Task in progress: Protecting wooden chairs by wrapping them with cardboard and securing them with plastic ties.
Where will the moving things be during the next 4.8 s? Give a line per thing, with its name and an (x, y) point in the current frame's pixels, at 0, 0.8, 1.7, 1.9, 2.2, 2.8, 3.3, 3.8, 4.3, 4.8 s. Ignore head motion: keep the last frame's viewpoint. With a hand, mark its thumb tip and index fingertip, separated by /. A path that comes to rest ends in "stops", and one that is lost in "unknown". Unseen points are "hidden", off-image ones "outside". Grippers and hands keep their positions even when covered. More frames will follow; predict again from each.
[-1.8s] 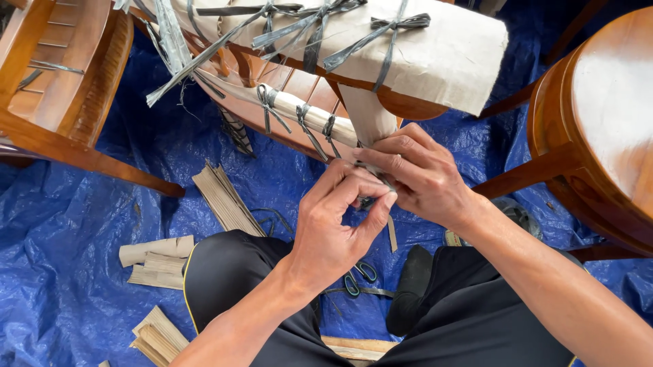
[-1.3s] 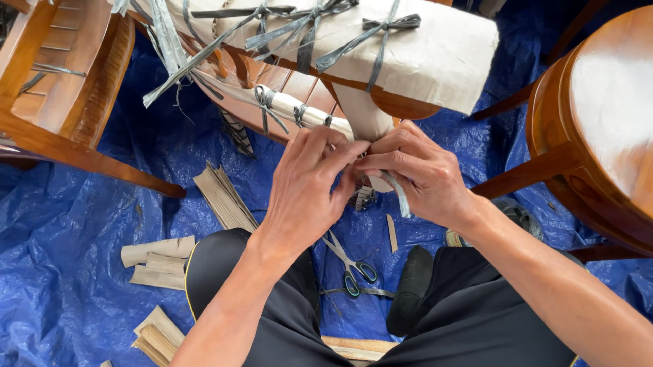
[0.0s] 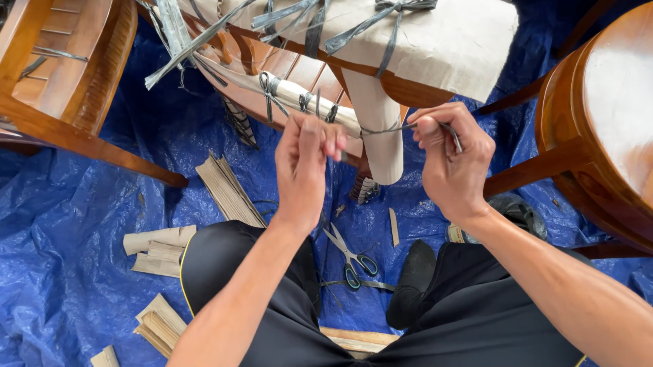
gray plastic tie: (382, 131) (375, 133) (413, 158) (409, 140) (404, 128) (393, 136) (388, 137) (383, 127) stops
left hand: (310, 121)/(320, 142) (320, 131)/(329, 148) (413, 159)/(412, 145) (385, 151)/(394, 130) (386, 157)/(385, 133) (382, 139)/(380, 130) (373, 147)/(360, 141) (384, 149)/(381, 134) (384, 146)/(378, 139) (363, 142)/(354, 137)
right hand: (422, 118)/(419, 124) (403, 134)/(400, 127) (390, 156)/(388, 146) (395, 143)/(394, 138) (401, 133)/(399, 124) (400, 135)/(398, 126) (395, 140)/(395, 134) (391, 137)/(398, 133) (384, 136)/(394, 132) (415, 98)/(422, 95)

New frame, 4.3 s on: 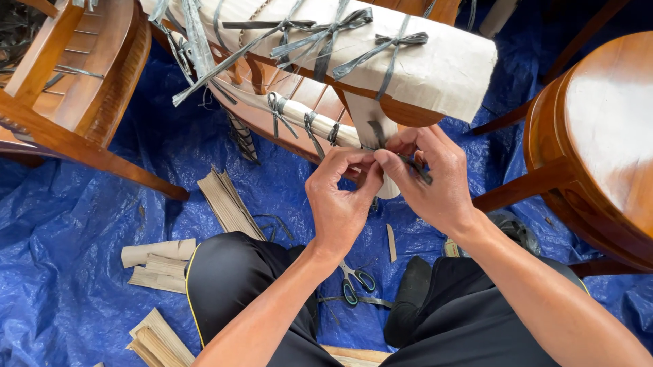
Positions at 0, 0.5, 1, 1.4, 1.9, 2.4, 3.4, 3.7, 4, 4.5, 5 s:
gray plastic tie: hidden hidden hidden hidden hidden (296, 241) (469, 140) (414, 132) (404, 142) (389, 159) (372, 177)
left hand: (381, 162)/(375, 155) (362, 158)/(353, 153) (269, 166)/(262, 158) (209, 220)/(200, 215) (152, 264)/(143, 265) (202, 260)/(199, 256) (437, 171)/(442, 161) (363, 169)/(361, 159) (358, 149)/(357, 146) (362, 168)/(358, 164) (377, 186)/(371, 180)
right hand: (381, 153)/(391, 149) (410, 118)/(416, 115) (455, 128)/(457, 141) (357, 238)/(363, 235) (321, 257)/(312, 236) (327, 239)/(327, 234) (463, 155)/(443, 170) (419, 130)/(417, 128) (406, 141)/(395, 136) (406, 162)/(402, 148) (401, 171)/(409, 159)

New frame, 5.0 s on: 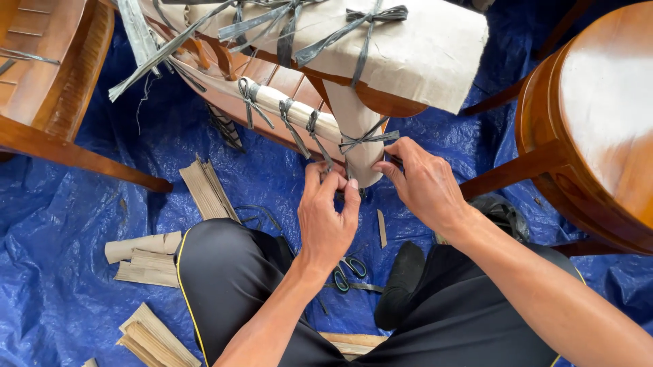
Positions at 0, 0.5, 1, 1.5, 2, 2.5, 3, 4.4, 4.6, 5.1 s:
gray plastic tie: (349, 173) (355, 176) (355, 182) (352, 185) (375, 170) (375, 166) (369, 167) (370, 157) (369, 157) (363, 164)
left hand: (354, 183)/(348, 177) (366, 196)/(358, 197) (370, 211)/(360, 212) (391, 219)/(380, 227) (354, 186)/(363, 169) (368, 168)/(361, 184) (337, 178)/(349, 180) (314, 158)/(325, 160) (314, 157)/(326, 162) (332, 183)/(341, 191)
right hand: (379, 165)/(387, 153) (387, 174)/(381, 164) (378, 185)/(376, 174) (374, 194)/(357, 172) (380, 197)/(362, 183) (388, 193)/(376, 178) (395, 167)/(406, 164) (391, 157)/(386, 146) (381, 159)/(378, 156) (379, 168)/(381, 162)

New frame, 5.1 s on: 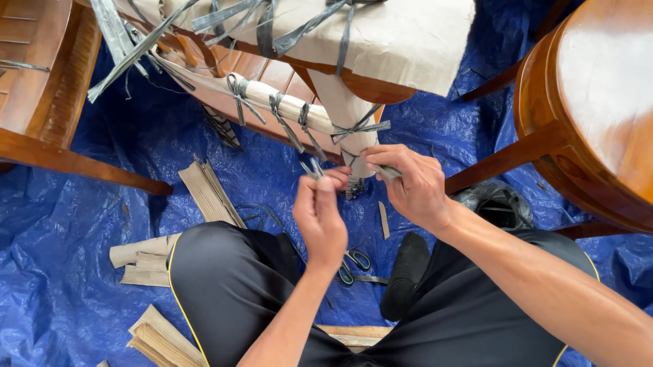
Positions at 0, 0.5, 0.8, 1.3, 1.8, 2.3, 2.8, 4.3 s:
gray plastic tie: (355, 159) (346, 165) (368, 168) (370, 146) (365, 137) (366, 139) (354, 150) (359, 158)
left hand: (325, 180)/(335, 188) (363, 191)/(362, 189) (372, 169)/(371, 157) (352, 167)/(354, 147) (356, 159)/(355, 149) (355, 163)/(352, 153) (369, 170)/(352, 154) (311, 156)/(303, 149)
right hand: (372, 162)/(373, 157) (365, 166)/(363, 157) (369, 173)/(362, 161) (369, 149)/(366, 145) (370, 150)/(373, 144) (368, 164)/(364, 149) (369, 158)/(373, 161) (410, 129)/(417, 124)

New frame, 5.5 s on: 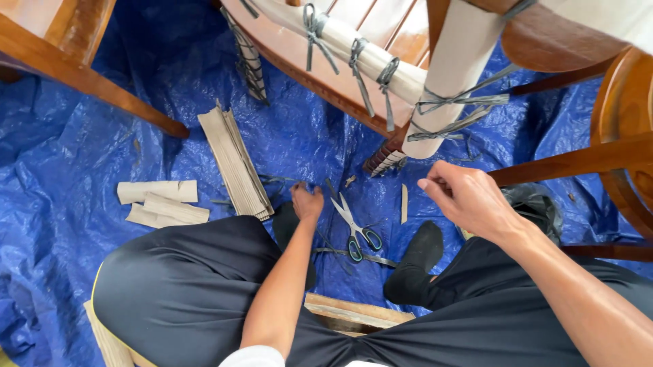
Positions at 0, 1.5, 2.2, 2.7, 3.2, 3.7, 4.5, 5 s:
gray plastic tie: (288, 182) (432, 173) (370, 139) (408, 158) (408, 160) (409, 162) (437, 179) (434, 188)
left hand: (319, 188)/(306, 181) (426, 159)/(396, 132) (411, 166)/(395, 124) (390, 144)/(390, 132) (392, 158)/(384, 158) (396, 163)/(386, 173) (404, 189)/(392, 199) (406, 193)/(395, 201)
right hand: (423, 184)/(434, 187) (455, 129)/(452, 112) (412, 163)/(419, 145) (416, 164)/(417, 148) (420, 163)/(438, 141) (431, 178)/(435, 166) (455, 185)/(440, 170) (451, 198)/(435, 173)

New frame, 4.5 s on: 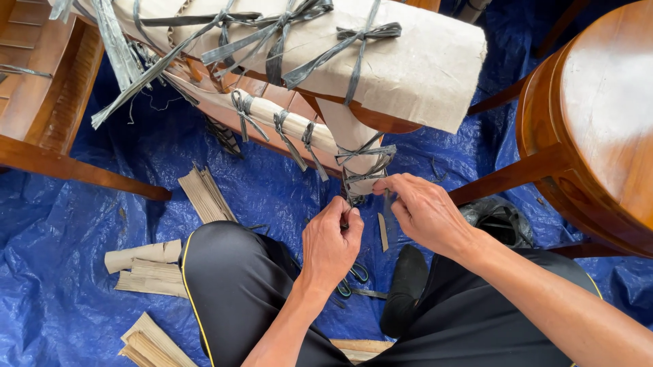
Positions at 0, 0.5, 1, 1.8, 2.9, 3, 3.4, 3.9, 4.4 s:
gray plastic tie: (367, 197) (366, 205) (350, 207) (367, 200) (373, 175) (369, 175) (376, 175) (361, 173) (363, 171)
left hand: (355, 209)/(348, 219) (358, 213)/(352, 221) (372, 221)/(366, 229) (352, 200)/(360, 181) (332, 188)/(338, 187) (329, 190)/(332, 188) (313, 177)/(321, 178) (309, 174)/(318, 171) (331, 178)/(339, 181)
right hand: (397, 198)/(381, 188) (397, 210)/(377, 191) (376, 201)/(363, 186) (381, 211)/(364, 195) (395, 169)/(391, 172) (403, 165)/(395, 174) (413, 150)/(405, 163) (374, 174)/(383, 171) (378, 173)/(379, 175)

